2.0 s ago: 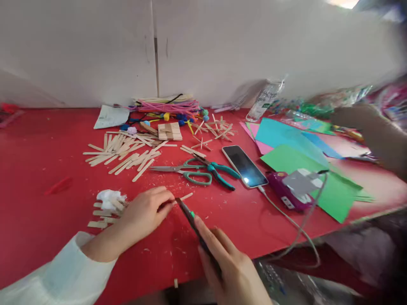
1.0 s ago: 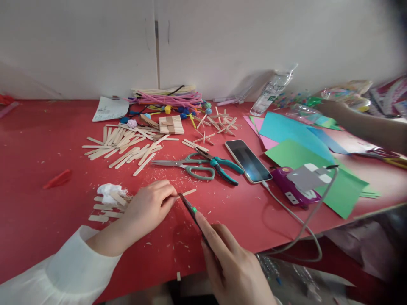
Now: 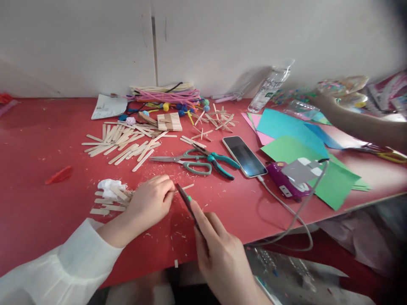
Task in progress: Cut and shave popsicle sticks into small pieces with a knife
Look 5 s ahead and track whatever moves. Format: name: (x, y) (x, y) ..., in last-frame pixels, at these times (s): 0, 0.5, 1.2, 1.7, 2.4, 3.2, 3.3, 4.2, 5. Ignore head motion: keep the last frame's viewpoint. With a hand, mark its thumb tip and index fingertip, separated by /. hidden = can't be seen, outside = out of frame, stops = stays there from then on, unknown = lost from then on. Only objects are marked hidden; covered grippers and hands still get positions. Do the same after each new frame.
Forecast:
black and green utility knife: (195, 218) (201, 221) (202, 222) (202, 222) (202, 224) (201, 223) (201, 223) (202, 221) (212, 215)
right hand: (204, 229)/(193, 202) (209, 233)/(197, 206) (210, 235)/(199, 206) (212, 237)/(199, 208) (212, 238)/(197, 208) (213, 234)/(198, 207) (213, 234)/(197, 207) (216, 245)/(194, 209) (215, 226)/(207, 200)

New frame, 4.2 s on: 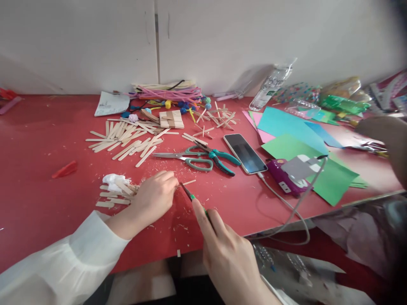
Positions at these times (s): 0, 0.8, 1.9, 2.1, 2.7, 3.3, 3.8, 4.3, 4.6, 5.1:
black and green utility knife: (203, 214) (213, 209) (217, 212) (223, 196) (218, 192) (205, 221) (206, 219) (210, 216) (206, 219) (204, 219)
notched wooden popsicle stick: (182, 185) (182, 188) (186, 183) (192, 188) (182, 188) stops
left hand: (173, 183)/(175, 192) (178, 188)/(172, 194) (181, 187)/(179, 186) (184, 194)/(182, 193) (175, 187)/(175, 195) stops
right hand: (216, 236)/(196, 202) (215, 219)/(207, 195) (220, 226)/(214, 201) (212, 210)/(221, 184) (215, 202)/(214, 178) (209, 229)/(199, 205) (211, 230)/(201, 205) (216, 229)/(205, 202) (214, 229)/(201, 205) (212, 227)/(201, 204)

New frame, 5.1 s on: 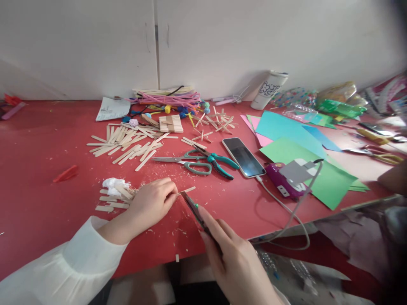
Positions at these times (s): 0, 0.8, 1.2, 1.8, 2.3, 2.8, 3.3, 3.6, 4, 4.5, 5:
right hand: (210, 231)/(199, 208) (212, 231)/(201, 208) (212, 233)/(199, 209) (216, 239)/(198, 212) (215, 237)/(198, 211) (215, 239)/(196, 213) (217, 241)/(196, 215) (216, 242)/(196, 213) (212, 238)/(195, 210) (215, 240)/(196, 212) (215, 241)/(197, 211)

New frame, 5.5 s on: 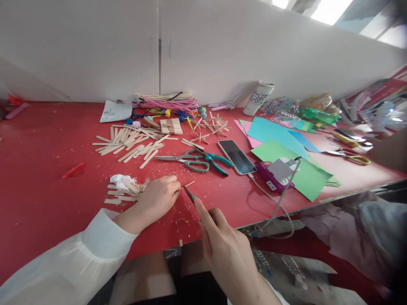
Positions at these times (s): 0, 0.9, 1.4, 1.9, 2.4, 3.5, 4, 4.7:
black and green utility knife: (202, 213) (201, 213) (201, 212) (200, 212) hidden (198, 223) (206, 231) (203, 232)
notched wooden popsicle stick: (182, 187) (183, 187) (183, 187) (182, 187) (181, 190) (181, 193) (183, 197) (183, 198)

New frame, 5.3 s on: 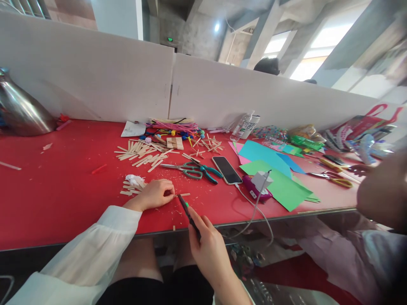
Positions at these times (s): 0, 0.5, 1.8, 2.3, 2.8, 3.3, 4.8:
black and green utility knife: (191, 217) (191, 216) (187, 210) (207, 198) (198, 150) (186, 148) (185, 152)
notched wooden popsicle stick: (180, 195) (180, 195) (180, 195) (181, 193) (182, 159) (177, 159) (174, 157)
left hand: (172, 193)/(171, 198) (173, 193)/(171, 198) (174, 193)/(173, 197) (174, 190)/(171, 195) (179, 162)/(178, 164) (178, 162)/(174, 167) (175, 161)/(173, 165)
right hand: (195, 225)/(188, 208) (196, 224)/(189, 207) (192, 223)/(186, 203) (202, 208)/(204, 191) (188, 155)/(191, 157) (179, 156)/(183, 156) (177, 157)/(180, 158)

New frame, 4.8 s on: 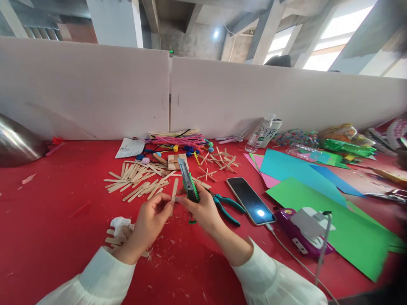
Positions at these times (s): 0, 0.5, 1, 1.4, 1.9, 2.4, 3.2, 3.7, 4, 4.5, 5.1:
black and green utility knife: (189, 185) (191, 186) (189, 187) (195, 184) (192, 189) (184, 198) (189, 197) (192, 188) (177, 209) (202, 196) (204, 231)
notched wooden popsicle stick: (174, 194) (178, 201) (178, 201) (179, 198) (164, 182) (153, 180) (161, 182) (177, 214) (181, 246) (181, 248) (180, 233)
left hand: (176, 201)/(174, 205) (180, 205)/(176, 212) (178, 206)/(176, 211) (177, 204)/(175, 209) (162, 191)/(161, 193) (151, 185)/(152, 187) (157, 191)/(154, 196) (178, 218)/(175, 227) (170, 238)/(169, 248) (162, 290)/(183, 249) outside/(183, 242)
right hand: (177, 196)/(183, 193) (179, 200)/(186, 195) (179, 197)/(186, 193) (184, 191)/(191, 190) (188, 195)/(188, 186) (184, 206)/(178, 196) (189, 202)/(186, 199) (185, 196)/(189, 193) (178, 220)/(176, 214) (201, 204)/(196, 190) (212, 236)/(187, 227)

